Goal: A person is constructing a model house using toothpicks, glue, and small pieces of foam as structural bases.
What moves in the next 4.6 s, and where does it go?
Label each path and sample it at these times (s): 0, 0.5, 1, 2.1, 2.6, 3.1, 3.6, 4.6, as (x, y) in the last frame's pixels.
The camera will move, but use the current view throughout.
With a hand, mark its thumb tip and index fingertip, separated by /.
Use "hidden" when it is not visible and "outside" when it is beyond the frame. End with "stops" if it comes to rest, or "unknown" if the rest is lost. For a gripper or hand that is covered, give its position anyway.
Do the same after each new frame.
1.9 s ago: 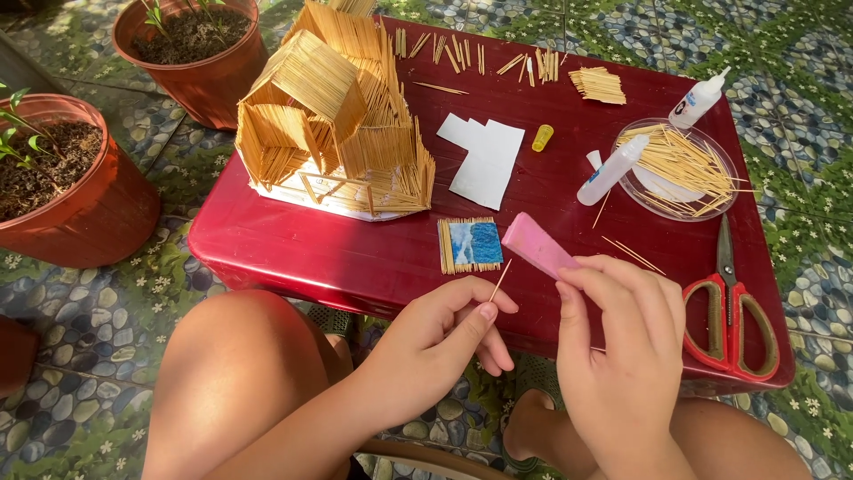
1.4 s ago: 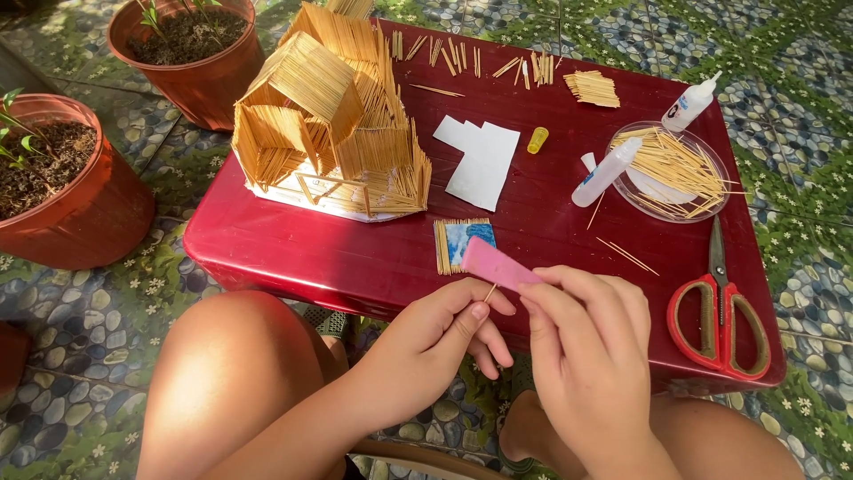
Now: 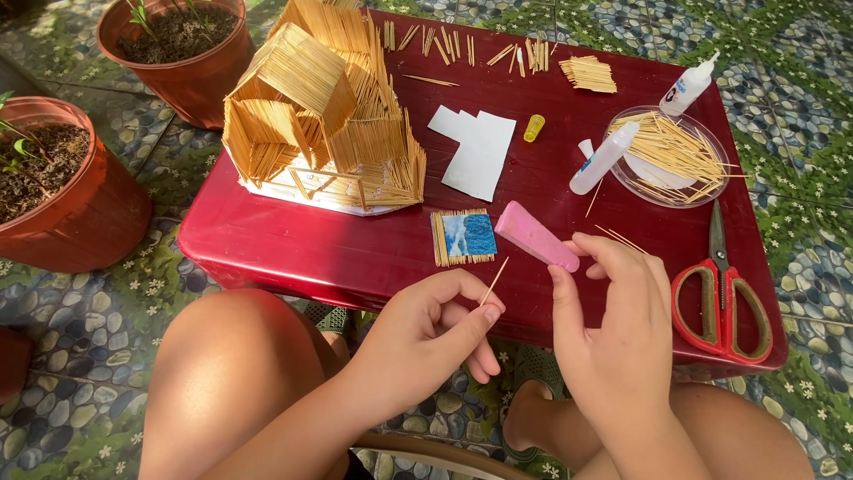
pink wedge-shaped block: (534, 237) (525, 245) (496, 260) (512, 251) (501, 252) (524, 242) (503, 254) (515, 243)
left hand: (497, 312)/(500, 321) (496, 309)/(491, 321) (489, 301)/(501, 315) stops
right hand: (556, 275)/(574, 243) (543, 283)/(555, 259) (531, 287)/(533, 265) (540, 289)/(531, 267) (537, 282)/(527, 265) (547, 277)/(545, 253) (528, 289)/(525, 261) (541, 276)/(535, 259)

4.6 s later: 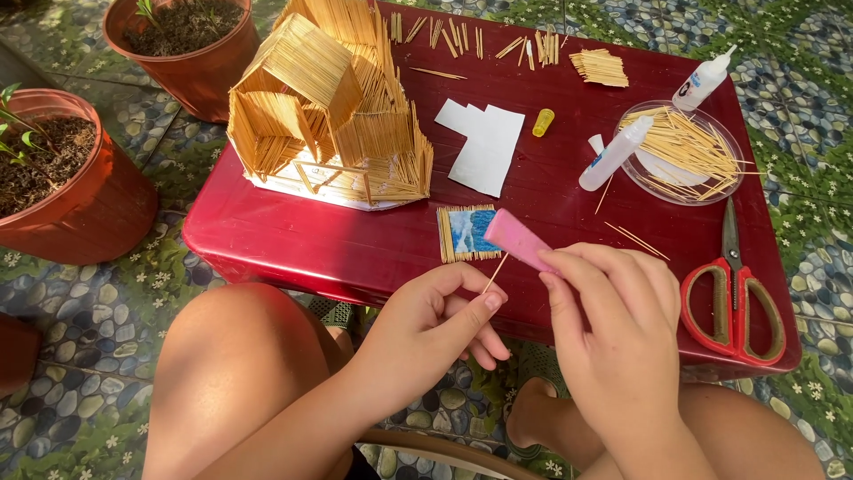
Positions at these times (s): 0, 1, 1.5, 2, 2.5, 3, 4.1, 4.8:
pink wedge-shaped block: (522, 241) (511, 258) (498, 268) (542, 241) (556, 235) (517, 258) (539, 240) (500, 258)
left hand: (500, 299)/(505, 310) (491, 295)/(520, 310) (494, 299)/(522, 319) (503, 304)/(514, 323) (502, 303)/(509, 316) stops
right hand: (549, 275)/(543, 257) (550, 290)/(541, 268) (546, 289)/(531, 266) (573, 275)/(560, 250) (577, 278)/(568, 250) (545, 294)/(535, 266) (559, 279)/(550, 249) (531, 293)/(523, 261)

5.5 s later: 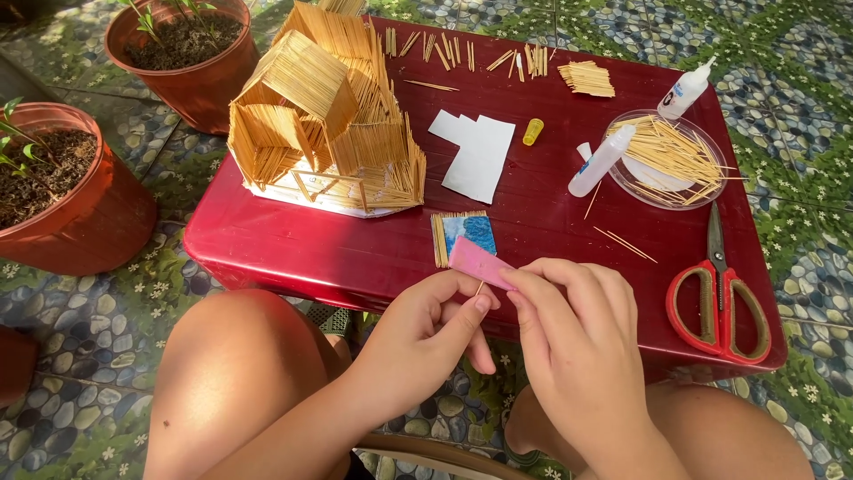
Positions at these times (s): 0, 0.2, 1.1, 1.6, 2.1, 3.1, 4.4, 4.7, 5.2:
pink wedge-shaped block: (484, 264) (527, 238) (505, 254) (490, 268) (500, 259) (495, 264) (496, 263) (490, 266) (523, 244)
right hand: (523, 294)/(513, 269) (553, 277)/(550, 248) (524, 294)/(525, 267) (519, 296)/(522, 273) (530, 292)/(528, 256) (527, 295)/(525, 262) (525, 295)/(517, 267) (525, 296)/(518, 267) (549, 282)/(541, 252)

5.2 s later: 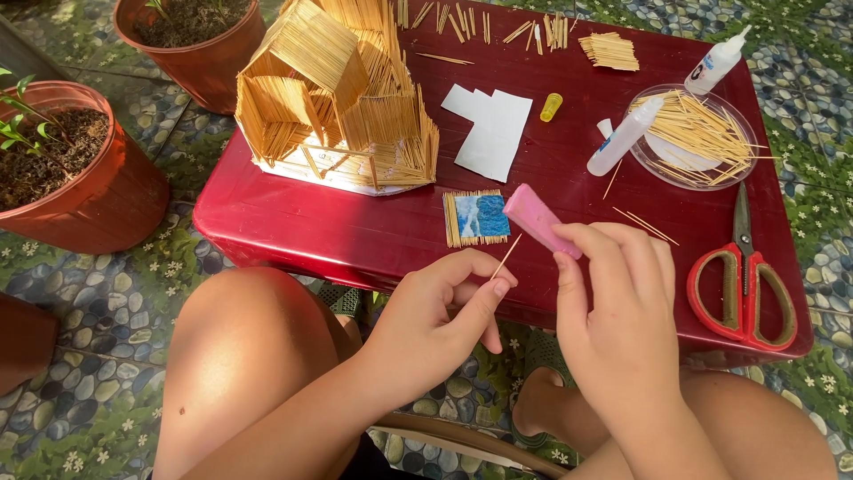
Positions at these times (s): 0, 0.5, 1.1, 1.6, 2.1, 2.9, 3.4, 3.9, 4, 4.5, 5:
pink wedge-shaped block: (540, 221) (555, 218) (537, 229) (547, 223) (519, 247) (518, 240) (513, 246) (526, 226) (550, 216) (520, 238) (518, 246)
left hand: (502, 286)/(513, 292) (504, 287)/(507, 296) (496, 277)/(515, 300) (498, 281)/(522, 314) (503, 280)/(516, 310) (505, 283)/(518, 301) (505, 285)/(522, 298) (505, 287)/(519, 301) (505, 285)/(519, 300) (499, 275)/(525, 282) (494, 271)/(526, 296)
right hand: (566, 261)/(558, 230) (576, 257)/(570, 231) (571, 257)/(560, 234) (576, 258)/(569, 234) (558, 275)/(544, 253) (550, 272)/(540, 255) (552, 272)/(541, 253) (563, 261)/(555, 236) (578, 256)/(575, 226) (554, 273)/(552, 238) (563, 266)/(554, 224)

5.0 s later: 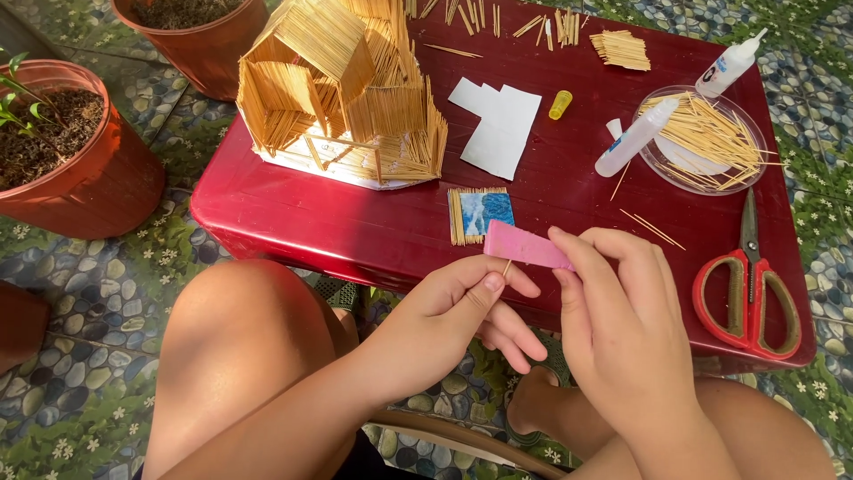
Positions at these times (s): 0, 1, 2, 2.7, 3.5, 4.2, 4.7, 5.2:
pink wedge-shaped block: (526, 248) (520, 259) (554, 231) (552, 228) (520, 257) (531, 249) (522, 255) (543, 238)
single wooden toothpick: (507, 268) (507, 290) (509, 279) (509, 276) (506, 283) (508, 285) (511, 279) (507, 276)
left hand: (502, 274)/(533, 300) (524, 305)/(528, 300) (512, 291)/(538, 292) (509, 290)/(533, 283) (519, 297)/(517, 286) (524, 302)/(516, 291) (513, 293)/(528, 284) (503, 282)/(534, 287)
right hand: (572, 270)/(566, 226) (561, 281)/(546, 237) (580, 269)/(575, 229) (576, 267)/(569, 231) (560, 284)/(548, 245) (565, 281)/(553, 242) (561, 282)/(552, 241) (574, 274)/(567, 230)

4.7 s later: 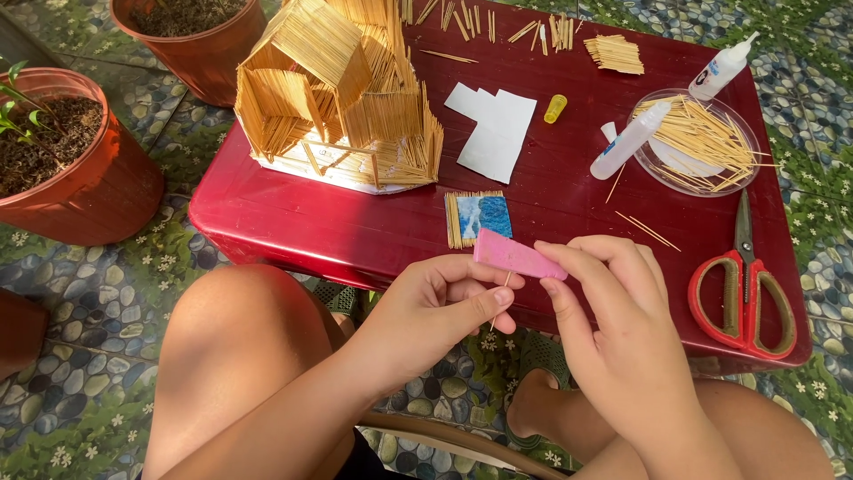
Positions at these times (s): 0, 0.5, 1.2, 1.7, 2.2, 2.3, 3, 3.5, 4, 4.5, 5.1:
pink wedge-shaped block: (517, 257) (538, 240) (538, 242) (520, 253) (512, 258) (530, 246) (519, 251) (537, 238) (513, 259) (520, 250) (512, 265)
left hand: (509, 295)/(524, 286) (499, 284)/(529, 288) (511, 299)/(506, 296) (507, 297)/(496, 290) (506, 296)/(510, 289) (505, 295)/(512, 289) (497, 282)/(524, 286) (510, 295)/(515, 292) (511, 299)/(502, 297) (513, 302)/(508, 291) (508, 294)/(520, 290)
right hand: (556, 283)/(547, 242) (569, 275)/(561, 232) (569, 277)/(560, 236) (554, 287)/(542, 246) (552, 282)/(542, 246) (562, 275)/(554, 241) (556, 278)/(547, 241) (565, 273)/(562, 235) (548, 289)/(542, 249) (555, 281)/(549, 243) (553, 286)/(543, 249)

